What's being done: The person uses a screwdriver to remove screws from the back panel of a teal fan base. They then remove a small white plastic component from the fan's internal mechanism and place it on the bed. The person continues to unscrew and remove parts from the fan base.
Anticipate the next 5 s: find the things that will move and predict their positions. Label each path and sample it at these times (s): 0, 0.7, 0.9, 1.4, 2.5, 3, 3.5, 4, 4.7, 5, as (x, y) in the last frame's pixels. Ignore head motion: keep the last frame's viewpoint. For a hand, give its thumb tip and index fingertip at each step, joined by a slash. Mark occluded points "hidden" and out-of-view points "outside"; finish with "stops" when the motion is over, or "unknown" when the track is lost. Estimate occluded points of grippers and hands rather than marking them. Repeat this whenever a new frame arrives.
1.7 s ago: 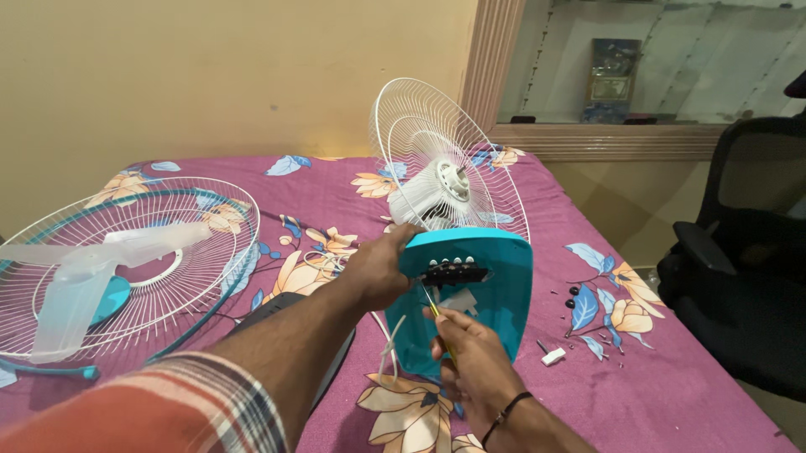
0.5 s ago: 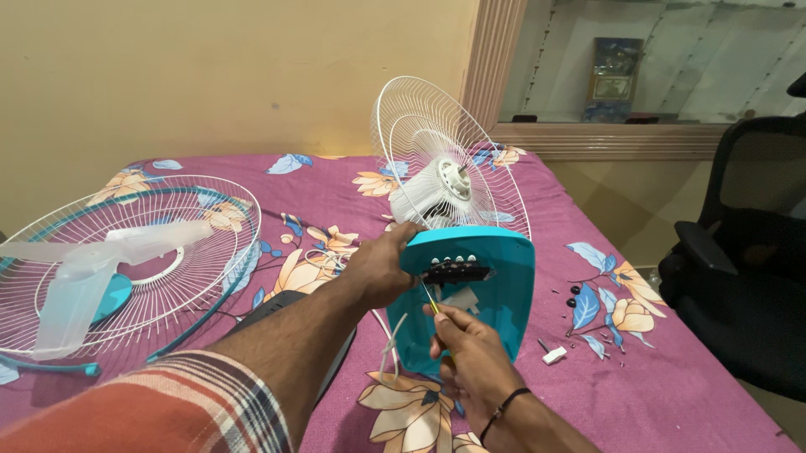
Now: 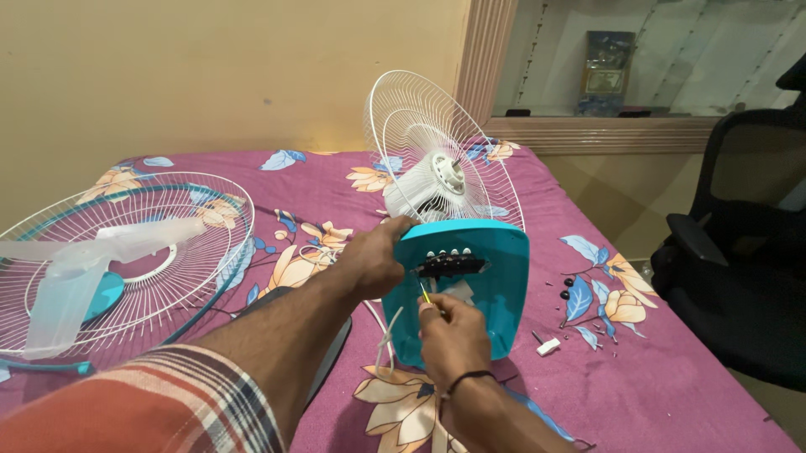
yellow-handled screwdriver: (429, 303) (436, 323) (437, 324) (434, 310) (438, 314) (440, 306) (435, 295) (441, 305) (438, 311) (435, 309)
left hand: (394, 268)/(416, 229) (394, 264)/(406, 228) (381, 269)/(402, 242) (385, 274)/(411, 247) (399, 260)/(413, 225) (391, 255)/(407, 226) (385, 253)/(404, 224) (393, 260)/(406, 228) (410, 268)/(403, 235) (409, 270)/(406, 234)
right hand: (423, 304)/(419, 300) (439, 315)/(423, 331) (443, 311)/(422, 321) (425, 314)/(426, 322) (441, 313)/(424, 323) (433, 310)/(433, 321) (440, 316)/(443, 311) (441, 308)/(429, 316) (441, 315)/(425, 318) (437, 314)/(425, 317)

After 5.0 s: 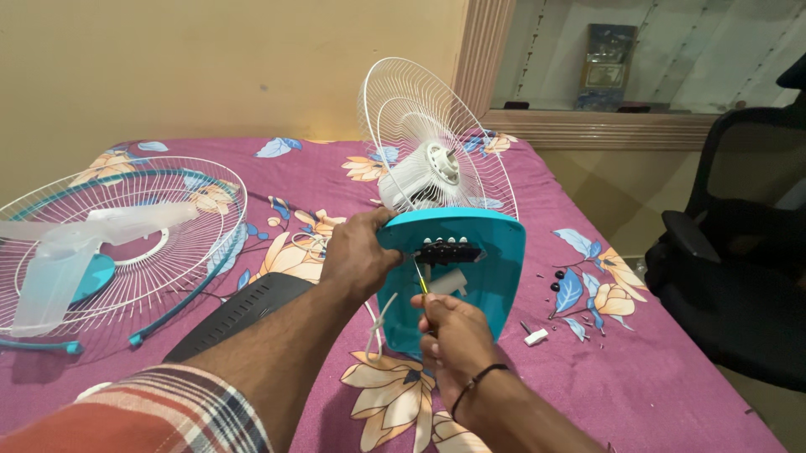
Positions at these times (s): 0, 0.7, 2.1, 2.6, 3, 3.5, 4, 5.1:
yellow-handled screwdriver: (427, 297) (438, 284) (563, 287) (518, 210) (487, 214) (467, 284) (435, 289) (427, 284)
left hand: (403, 258)/(401, 222) (384, 249)/(393, 212) (410, 254)/(403, 271) (401, 252)/(413, 276) (405, 252)/(418, 261) (374, 247)/(359, 251) (412, 263)/(406, 217) (413, 259)/(404, 219)
right hand: (429, 302)/(417, 305) (441, 300)/(442, 289) (551, 291)/(557, 286) (494, 220)/(510, 193) (479, 222)/(485, 208) (465, 291)/(468, 288) (442, 287)/(421, 272) (428, 291)/(412, 289)

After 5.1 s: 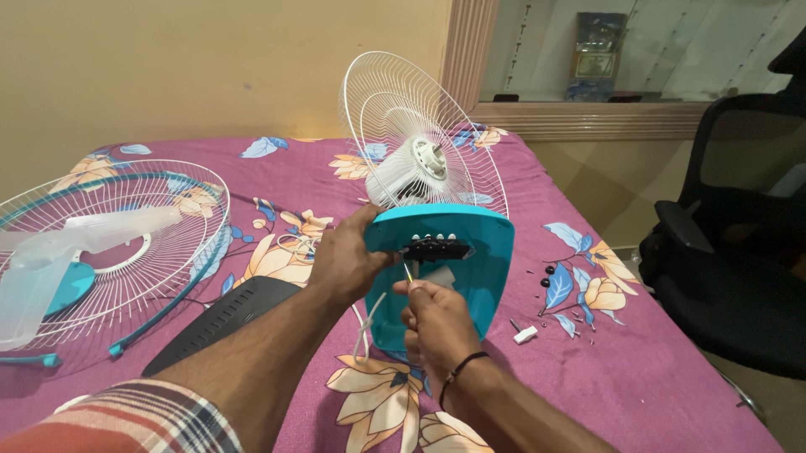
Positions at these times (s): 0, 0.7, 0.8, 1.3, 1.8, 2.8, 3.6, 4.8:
yellow-handled screwdriver: (412, 284) (417, 282) (420, 285) (424, 308) (412, 281) (412, 300) (411, 293) (419, 304)
left hand: (397, 259)/(387, 218) (390, 252)/(389, 212) (390, 255)/(388, 217) (390, 253)/(392, 214) (372, 246)/(387, 210) stops
right hand: (412, 291)/(396, 290) (413, 291)/(414, 279) (415, 296)/(417, 277) (425, 289)/(409, 304) (410, 281)/(401, 305) (410, 288)/(395, 298) (412, 301)/(400, 317) (416, 300)/(408, 317)

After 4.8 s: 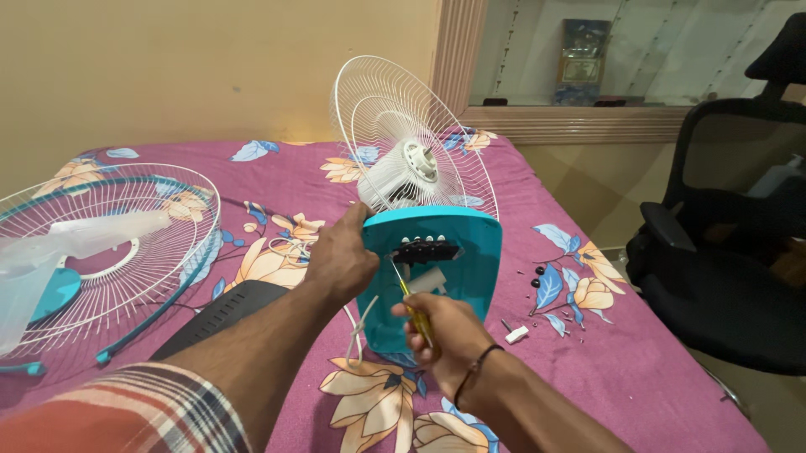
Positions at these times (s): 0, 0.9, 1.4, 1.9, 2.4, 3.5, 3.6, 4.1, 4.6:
yellow-handled screwdriver: (411, 303) (403, 298) (409, 305) (408, 299) (413, 308) (413, 295) (418, 302) (510, 301) (581, 358)
left hand: (365, 251)/(369, 219) (368, 248)/(373, 216) (368, 253)/(373, 217) (368, 252)/(374, 220) (367, 252)/(373, 219) (364, 253)/(373, 217) (364, 253)/(371, 218) (349, 289)/(328, 256) (405, 333)/(401, 315)
right hand: (408, 300)/(400, 316) (393, 307)/(410, 296) (414, 307)/(398, 319) (397, 306)/(405, 309) (415, 301)/(407, 308) (401, 306)/(405, 316) (405, 312)/(407, 319) (510, 320)/(506, 323) (582, 374)/(580, 370)

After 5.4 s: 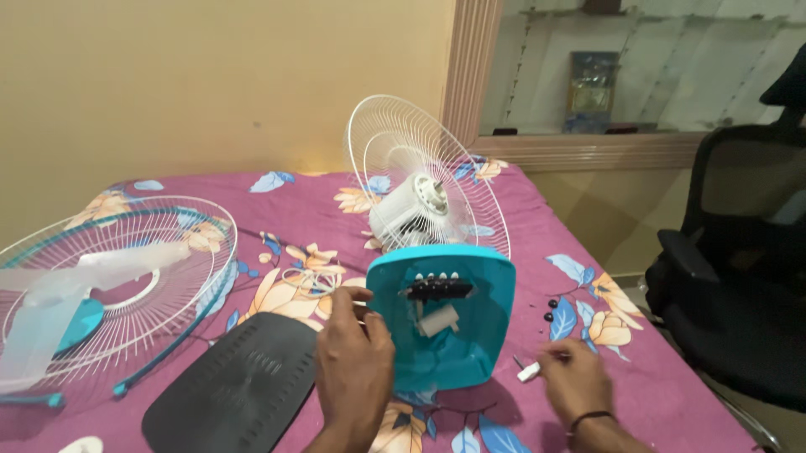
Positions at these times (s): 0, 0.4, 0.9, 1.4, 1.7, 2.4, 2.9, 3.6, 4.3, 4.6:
table fan with teal base and white rear grille: (440, 277) (440, 276) (445, 277) (441, 275) (444, 277) (415, 273) stops
small metal screw: hidden hidden hidden hidden hidden (523, 319) (624, 342) (645, 374) (628, 372) (625, 371)
left hand: (372, 313)/(365, 297) (309, 283)/(306, 263) (301, 280)/(298, 264) (291, 298)/(297, 283) (322, 309)/(330, 290) (476, 312)/(479, 294) (627, 344)/(621, 350) (630, 349)/(619, 356) (577, 351)/(568, 336) (554, 344)/(552, 334)
right hand: (540, 351)/(542, 349) (427, 293)/(411, 312) (418, 296)/(415, 302) (412, 301)/(413, 302) (408, 306)/(416, 301) (525, 322)/(522, 322) (630, 348)/(625, 347) (654, 371)/(640, 357) (631, 367)/(634, 351) (633, 372)/(635, 350)

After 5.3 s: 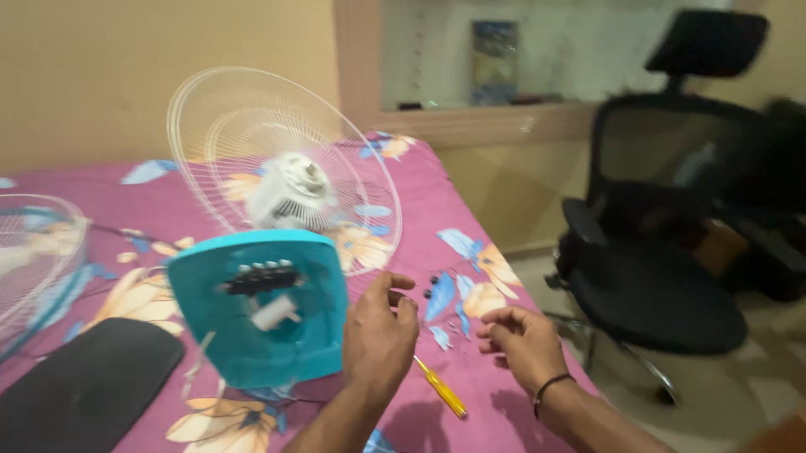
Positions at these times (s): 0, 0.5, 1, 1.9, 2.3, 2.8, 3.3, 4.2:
yellow-handled screwdriver: (437, 384) hidden hidden (436, 377) (436, 334) (338, 359) (323, 356) (321, 356)
left hand: (407, 300)/(407, 286) (215, 318)/(220, 302) (234, 292)/(199, 209) (256, 298)/(256, 233) (259, 322)/(259, 230) (261, 326)/(268, 216) (264, 318)/(263, 225) (263, 316)/(261, 226)
right hand: (490, 329)/(484, 323) (352, 340)/(347, 339) (384, 339)/(379, 336) (447, 398)/(448, 378) (437, 347)/(436, 350) (342, 368)/(335, 378) (334, 365)/(320, 374) (333, 364)/(320, 371)

